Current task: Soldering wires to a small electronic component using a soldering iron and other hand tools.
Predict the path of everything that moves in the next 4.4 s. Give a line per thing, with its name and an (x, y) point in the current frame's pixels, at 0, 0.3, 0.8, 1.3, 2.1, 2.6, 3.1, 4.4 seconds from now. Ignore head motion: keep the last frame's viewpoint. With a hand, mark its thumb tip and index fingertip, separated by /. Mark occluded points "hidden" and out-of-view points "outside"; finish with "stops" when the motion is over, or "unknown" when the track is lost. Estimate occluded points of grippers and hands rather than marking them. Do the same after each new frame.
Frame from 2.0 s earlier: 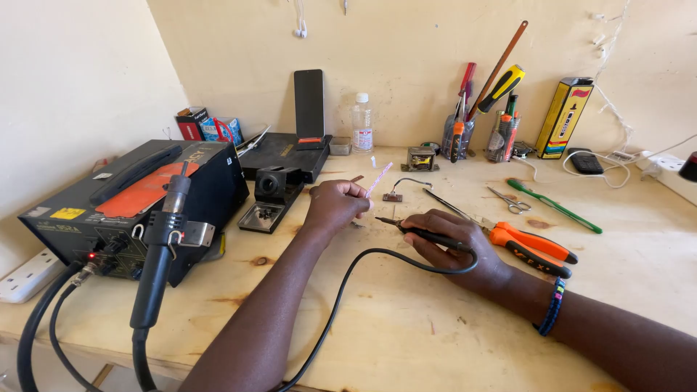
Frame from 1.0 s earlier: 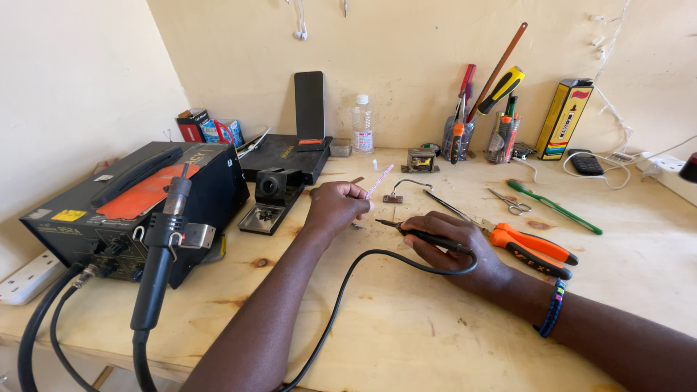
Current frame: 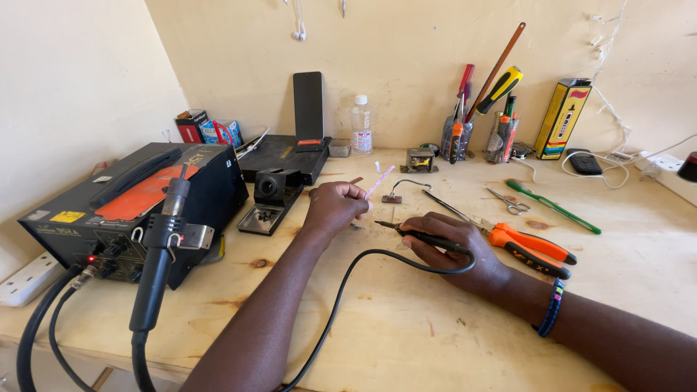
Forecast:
black soldering iron: (427, 237) (427, 235) (428, 233) (426, 233) (427, 230) (426, 229) (426, 230) (436, 224)
pink and white wire with connector: (379, 182) (379, 182) (384, 184) (386, 185) (387, 186) (389, 189) (390, 191) (394, 204)
right hand: (406, 234)/(398, 226) (407, 233)/(399, 225) (408, 230)/(401, 221) (407, 231)/(401, 221) (409, 227)/(404, 216) (409, 227)/(404, 215) (409, 227)/(405, 214) (418, 221)/(415, 210)

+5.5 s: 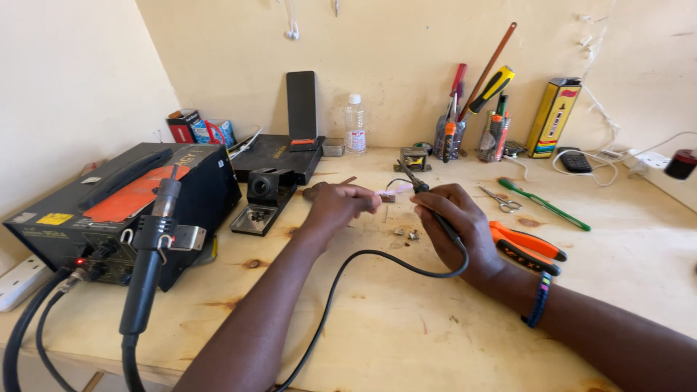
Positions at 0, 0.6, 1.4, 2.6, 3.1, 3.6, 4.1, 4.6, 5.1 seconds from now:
black soldering iron: (431, 205) (423, 192) (419, 194) (362, 119) (230, 164) (232, 194) stops
pink and white wire with connector: (394, 192) (390, 178) (394, 185) (390, 204) (385, 198) (392, 190) (400, 182) (392, 187) (397, 180)
left hand: (374, 203)/(377, 199) (385, 197)/(378, 188) (392, 198)/(386, 192) (379, 218)/(382, 216) (354, 221)/(354, 220) (364, 220)/(367, 203) (391, 195)/(391, 191) (396, 194)/(391, 205) (389, 182)/(388, 188)
right hand: (420, 207)/(412, 197) (392, 209)/(402, 184) (404, 206)/(401, 185) (336, 114)/(332, 115) (221, 169)/(242, 179) (279, 170)/(270, 147) (421, 194)/(415, 189) (396, 207)/(395, 205) (403, 195)/(398, 201)

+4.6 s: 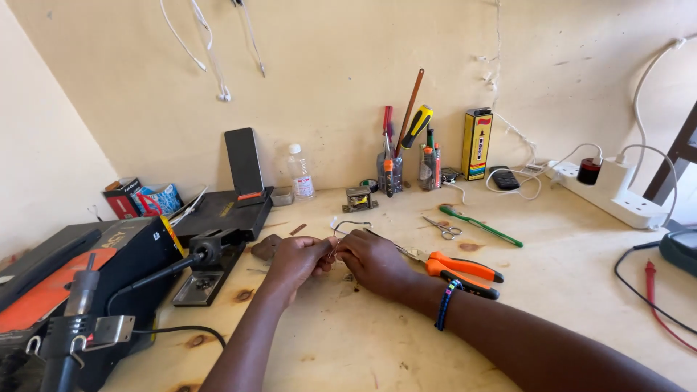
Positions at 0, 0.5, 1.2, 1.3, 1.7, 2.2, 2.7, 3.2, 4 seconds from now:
small metal scissors: (442, 228) (442, 228) (442, 228) (442, 228) (442, 228) (442, 228) (424, 224) (355, 228) (352, 238)
left hand: (337, 241)/(335, 252) (328, 232)/(328, 237) (342, 254)/(345, 241) (336, 251)/(343, 243) (334, 238)/(337, 232) (331, 234)/(332, 226) (324, 228)/(331, 226) (326, 233)/(322, 220) (338, 240)/(338, 229)
right hand: (340, 253)/(339, 252) (342, 242)/(339, 248) (344, 245)/(340, 245) (363, 223)/(362, 219) (438, 223)/(444, 220) (448, 234)/(448, 225) (440, 231)/(438, 226) (364, 239)/(355, 236) (351, 243)/(349, 242)

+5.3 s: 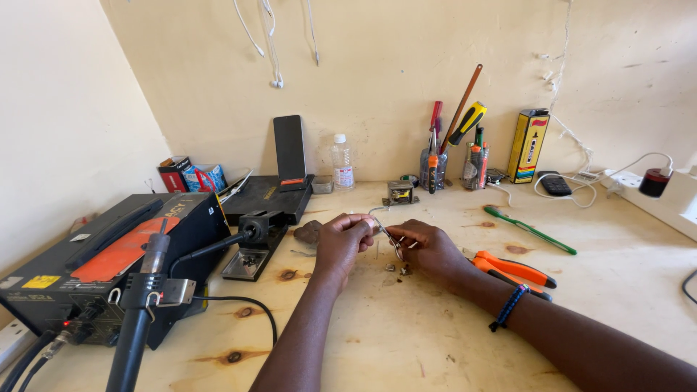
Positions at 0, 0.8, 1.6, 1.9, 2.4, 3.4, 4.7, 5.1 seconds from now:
small metal scissors: (392, 241) (397, 241) (468, 222) (475, 230) stops
left hand: (371, 224)/(373, 220) (375, 230)/(377, 222) (371, 227)/(376, 218) (375, 228)/(377, 213) (384, 233)/(385, 216) (378, 227)/(378, 211) stops
right hand: (398, 255)/(387, 230) (403, 254)/(391, 231) (475, 226)/(474, 224) (415, 231)/(405, 220) (394, 239)/(394, 236) (392, 246)/(391, 234) (484, 228)/(485, 222) (478, 238)/(479, 228)

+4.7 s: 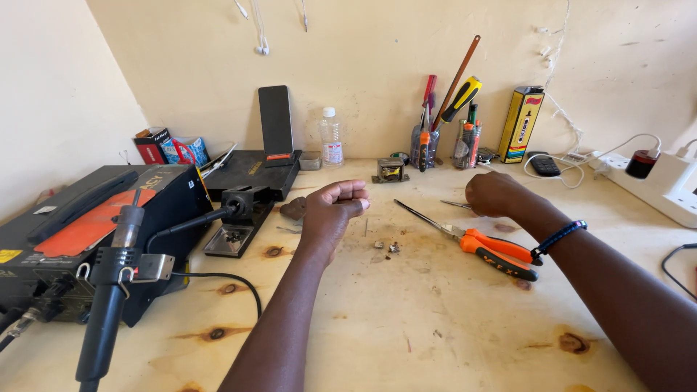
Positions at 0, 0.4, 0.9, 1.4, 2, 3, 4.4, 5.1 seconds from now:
small metal scissors: (462, 205) (462, 205) (460, 202) (462, 194) (457, 180) (397, 212) (382, 218) (383, 218)
left hand: (365, 205)/(361, 184) (367, 207)/(362, 185) (371, 210)/(363, 185) (367, 211)/(362, 189) (365, 203)/(362, 187) (362, 195)/(351, 182) (357, 192)/(346, 186) (356, 191)/(346, 186)
right hand: (474, 208)/(475, 202) (467, 217)/(469, 207) (471, 208)/(469, 202) (463, 202)/(465, 196) (455, 186)/(447, 182) (390, 220)/(379, 197) (389, 229)/(377, 204) (388, 227)/(376, 205)

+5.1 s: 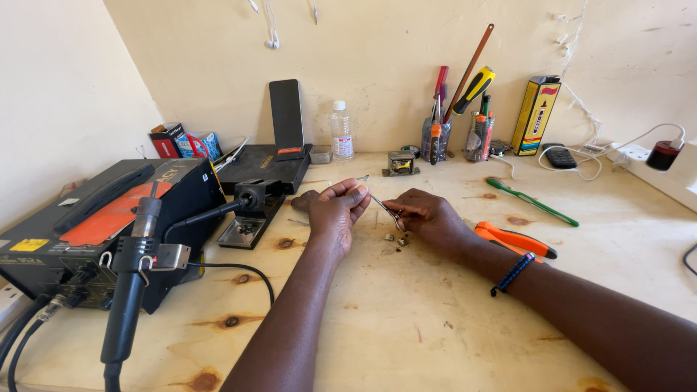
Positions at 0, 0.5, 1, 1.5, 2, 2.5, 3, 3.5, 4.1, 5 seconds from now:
black soldering iron: (219, 210) (219, 210) (219, 210) (219, 210) (219, 210) (219, 210) (219, 210) (219, 210) (219, 210) (220, 196)
pink and white wire with connector: hidden hidden (354, 200) (343, 194) (332, 188) (340, 187) (339, 188) (329, 197) hidden hidden
small metal scissors: (392, 213) (394, 213) (462, 178) (461, 193) (474, 201) stops
left hand: (365, 186)/(355, 181) (365, 186)/(355, 181) (352, 176)/(359, 181) (365, 197)/(366, 177) (371, 198)/(370, 180) (382, 201)/(380, 182) (392, 213)/(389, 190) (391, 213)/(391, 208) (370, 211)/(371, 200) (390, 222)/(393, 216)
right hand: (397, 222)/(386, 200) (400, 219)/(388, 199) (471, 188)/(460, 177) (476, 200)/(473, 200) (388, 217)/(384, 208) (387, 212)/(385, 207) (396, 205)/(395, 204) (398, 202)/(397, 204) (333, 195)/(329, 190) (221, 203)/(228, 196)

